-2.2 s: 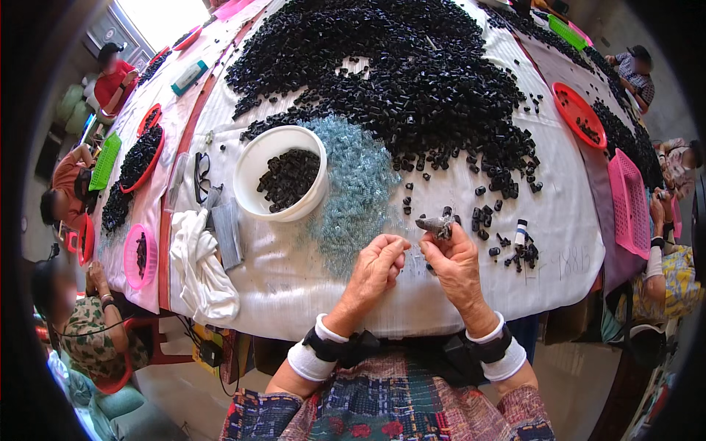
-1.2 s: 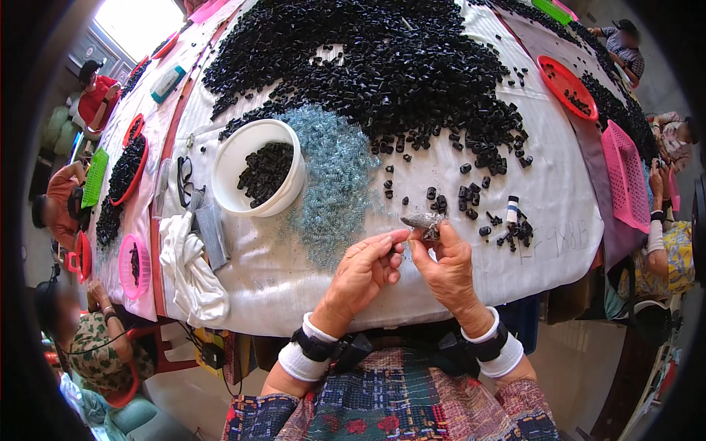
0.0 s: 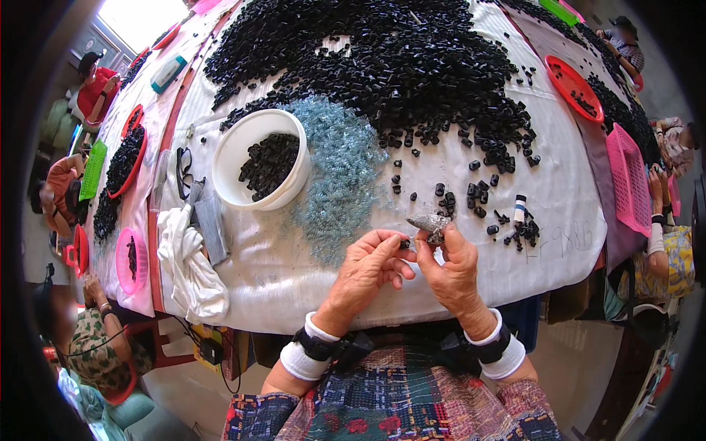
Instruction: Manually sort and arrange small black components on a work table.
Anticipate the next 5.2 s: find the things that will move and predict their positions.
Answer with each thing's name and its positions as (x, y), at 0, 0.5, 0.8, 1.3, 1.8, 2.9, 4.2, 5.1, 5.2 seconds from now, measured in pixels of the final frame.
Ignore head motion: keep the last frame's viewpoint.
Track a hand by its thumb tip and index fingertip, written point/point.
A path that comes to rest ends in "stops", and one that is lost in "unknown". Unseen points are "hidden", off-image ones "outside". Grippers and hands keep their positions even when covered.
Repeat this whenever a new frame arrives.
gray tape-wrapped pointed tool: (429, 225) (427, 226) (422, 234) (451, 202) (429, 186) (418, 228) (422, 235) (412, 236) (411, 238)
left hand: (392, 235)/(404, 239) (409, 252)/(409, 245) (408, 256)/(408, 247) (405, 255)/(404, 245) stops
right hand: (420, 240)/(424, 233) (419, 241)/(425, 236) (421, 251)/(420, 238) (440, 232)/(435, 217) (428, 201)/(430, 194) (418, 247)/(413, 231) (414, 246)/(415, 233) (417, 254)/(411, 237) (416, 253)/(410, 236)

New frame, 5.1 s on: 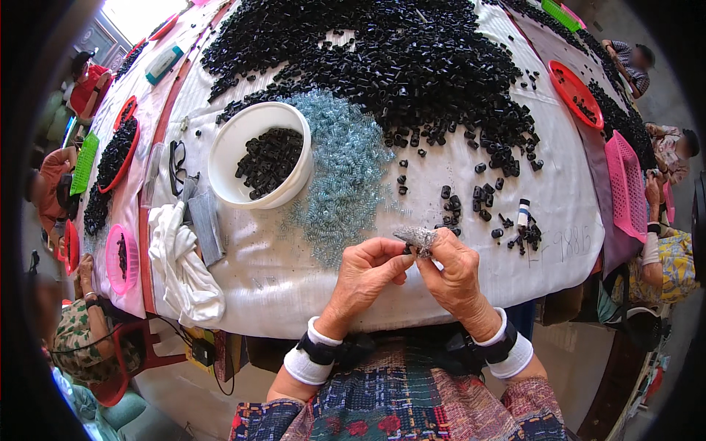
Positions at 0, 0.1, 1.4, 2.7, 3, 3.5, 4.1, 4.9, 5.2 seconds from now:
gray tape-wrapped pointed tool: (417, 238) (415, 240) (417, 238) (452, 205) (431, 239) (417, 223) (430, 224) (436, 233) (441, 240)
small black plastic cap: hidden hidden hidden (441, 229) (425, 259) (370, 237) (399, 250) (418, 254) (421, 253)
left hand: (408, 259)/(408, 253) (406, 259)/(407, 251) (403, 250)/(407, 253) (369, 224)/(371, 222) (418, 254)/(417, 249) (368, 241)/(373, 227) (400, 258)/(399, 245) (411, 258)/(413, 248) (415, 260)/(417, 250)
right hand: (421, 257)/(416, 240) (420, 256)/(415, 239) (407, 261)/(420, 252) (447, 239)/(449, 218) (426, 266)/(429, 240) (423, 249)/(421, 235) (432, 251)/(433, 231) (435, 257)/(435, 240) (440, 265)/(432, 248)

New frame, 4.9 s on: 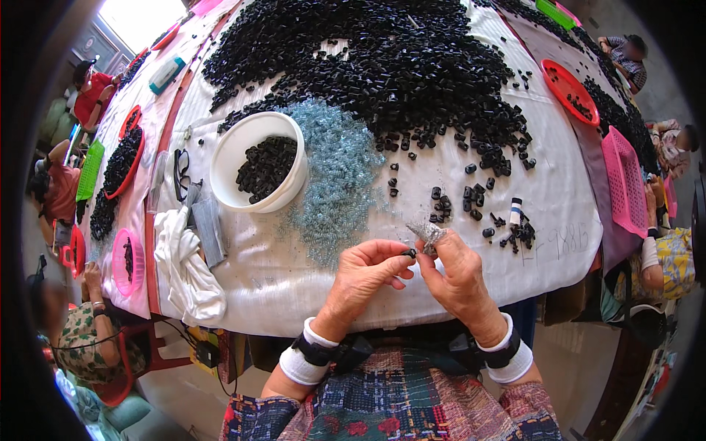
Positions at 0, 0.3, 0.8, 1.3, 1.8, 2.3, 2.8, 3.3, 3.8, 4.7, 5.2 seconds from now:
gray tape-wrapped pointed tool: (427, 233) (431, 239) (459, 228) (464, 203) (430, 215) (430, 234) (425, 243) (423, 245) (419, 243) (415, 244) (421, 248)
small black plastic cap: (410, 254) (413, 253) (395, 248) (398, 252) (400, 252) (405, 254) (408, 258) (413, 260) (414, 257) (410, 264) (419, 267)
left hand: (403, 258)/(406, 248) (407, 260)/(410, 251) (391, 255)/(393, 245) (395, 260)/(395, 250) (396, 259)/(396, 249) (402, 260)/(402, 252) (408, 264)/(407, 256) (411, 267)/(410, 259) (410, 259)/(413, 254) (404, 255)/(411, 255) (411, 260)/(413, 261)
right hand: (427, 256)/(425, 240) (431, 264)/(422, 248) (453, 249)/(450, 234) (461, 226)/(462, 218) (437, 232)/(432, 220) (423, 252)/(422, 235) (430, 261)/(432, 256) (431, 262)/(435, 259) (421, 259)/(429, 258) (402, 275)/(414, 252) (413, 270)/(422, 251)

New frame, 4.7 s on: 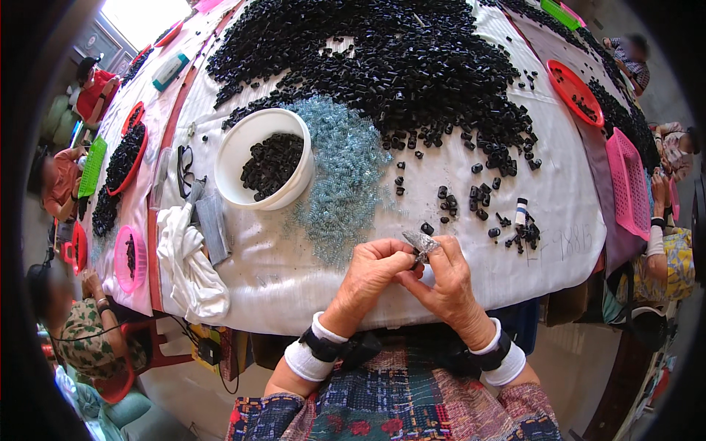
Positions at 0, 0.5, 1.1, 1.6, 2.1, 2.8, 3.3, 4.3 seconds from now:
gray tape-wrapped pointed tool: (421, 243) (426, 246) (422, 256) (427, 246) (429, 240) (429, 239) (425, 247) (443, 230)
left hand: (410, 253)/(416, 254) (417, 258)/(419, 259) (418, 268)/(418, 270) (416, 258)/(418, 254) (408, 256)/(412, 248) (408, 253)/(413, 252) (406, 255)/(411, 256) (411, 261)/(415, 255)
right hand: (408, 273)/(420, 251) (418, 268)/(427, 250) (413, 279)/(427, 268) (425, 260)/(422, 245) (421, 264)/(424, 242) (416, 265)/(428, 247) (411, 269)/(423, 248) (432, 255)/(433, 233)

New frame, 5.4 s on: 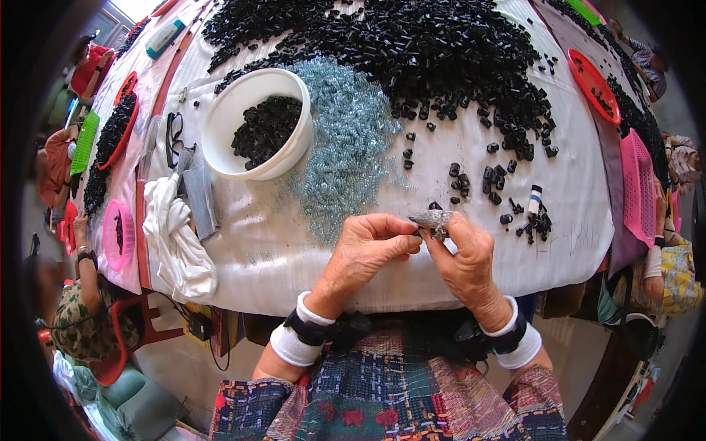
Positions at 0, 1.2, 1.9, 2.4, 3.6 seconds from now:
gray tape-wrapped pointed tool: (430, 220) (430, 216) (434, 221) (432, 229) (445, 242)
small black plastic cap: (417, 233) (423, 238) (424, 242) (424, 248) (438, 261)
left hand: (417, 240)/(417, 234) (417, 227)/(422, 226) (414, 231)/(418, 231) (414, 238)/(417, 239) (429, 253)/(433, 258)
right hand: (430, 236)/(433, 228) (412, 240)/(428, 215) (416, 246)/(431, 226) (413, 252)/(431, 240) (427, 256)/(445, 255)

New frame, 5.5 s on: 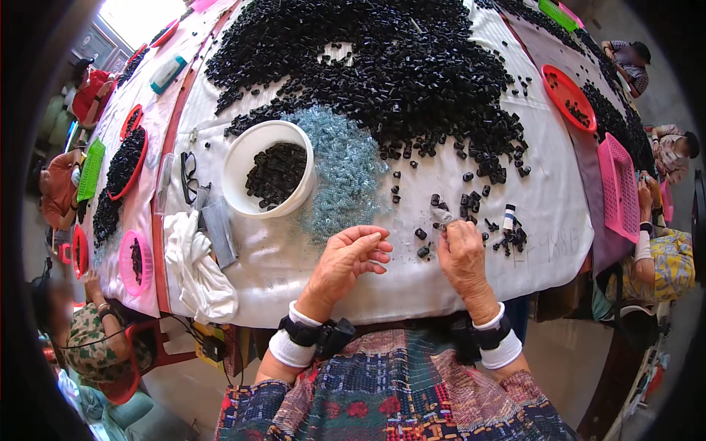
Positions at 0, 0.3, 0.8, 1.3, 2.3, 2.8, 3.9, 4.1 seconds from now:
gray tape-wrapped pointed tool: (442, 216) (423, 217) (471, 209) (434, 225) (419, 239) (434, 227) (440, 212) (444, 221)
small black plastic cap: (420, 234) (420, 233) (395, 236) (397, 240) (410, 250) (411, 247) (405, 251) (405, 251)
left hand: (374, 234)/(384, 233) (387, 235)/(393, 235) (388, 232)/(391, 229) (395, 244)/(396, 238) (408, 258)/(407, 245) (410, 255)/(412, 243) (403, 259)/(406, 251) (402, 259)/(405, 250)
right hand: (442, 239)/(446, 227) (421, 243)/(422, 226) (455, 233)/(457, 221) (438, 242)/(439, 234) (427, 257)/(425, 248) (421, 251)/(424, 233) (444, 230)/(444, 220) (445, 238)/(443, 225)

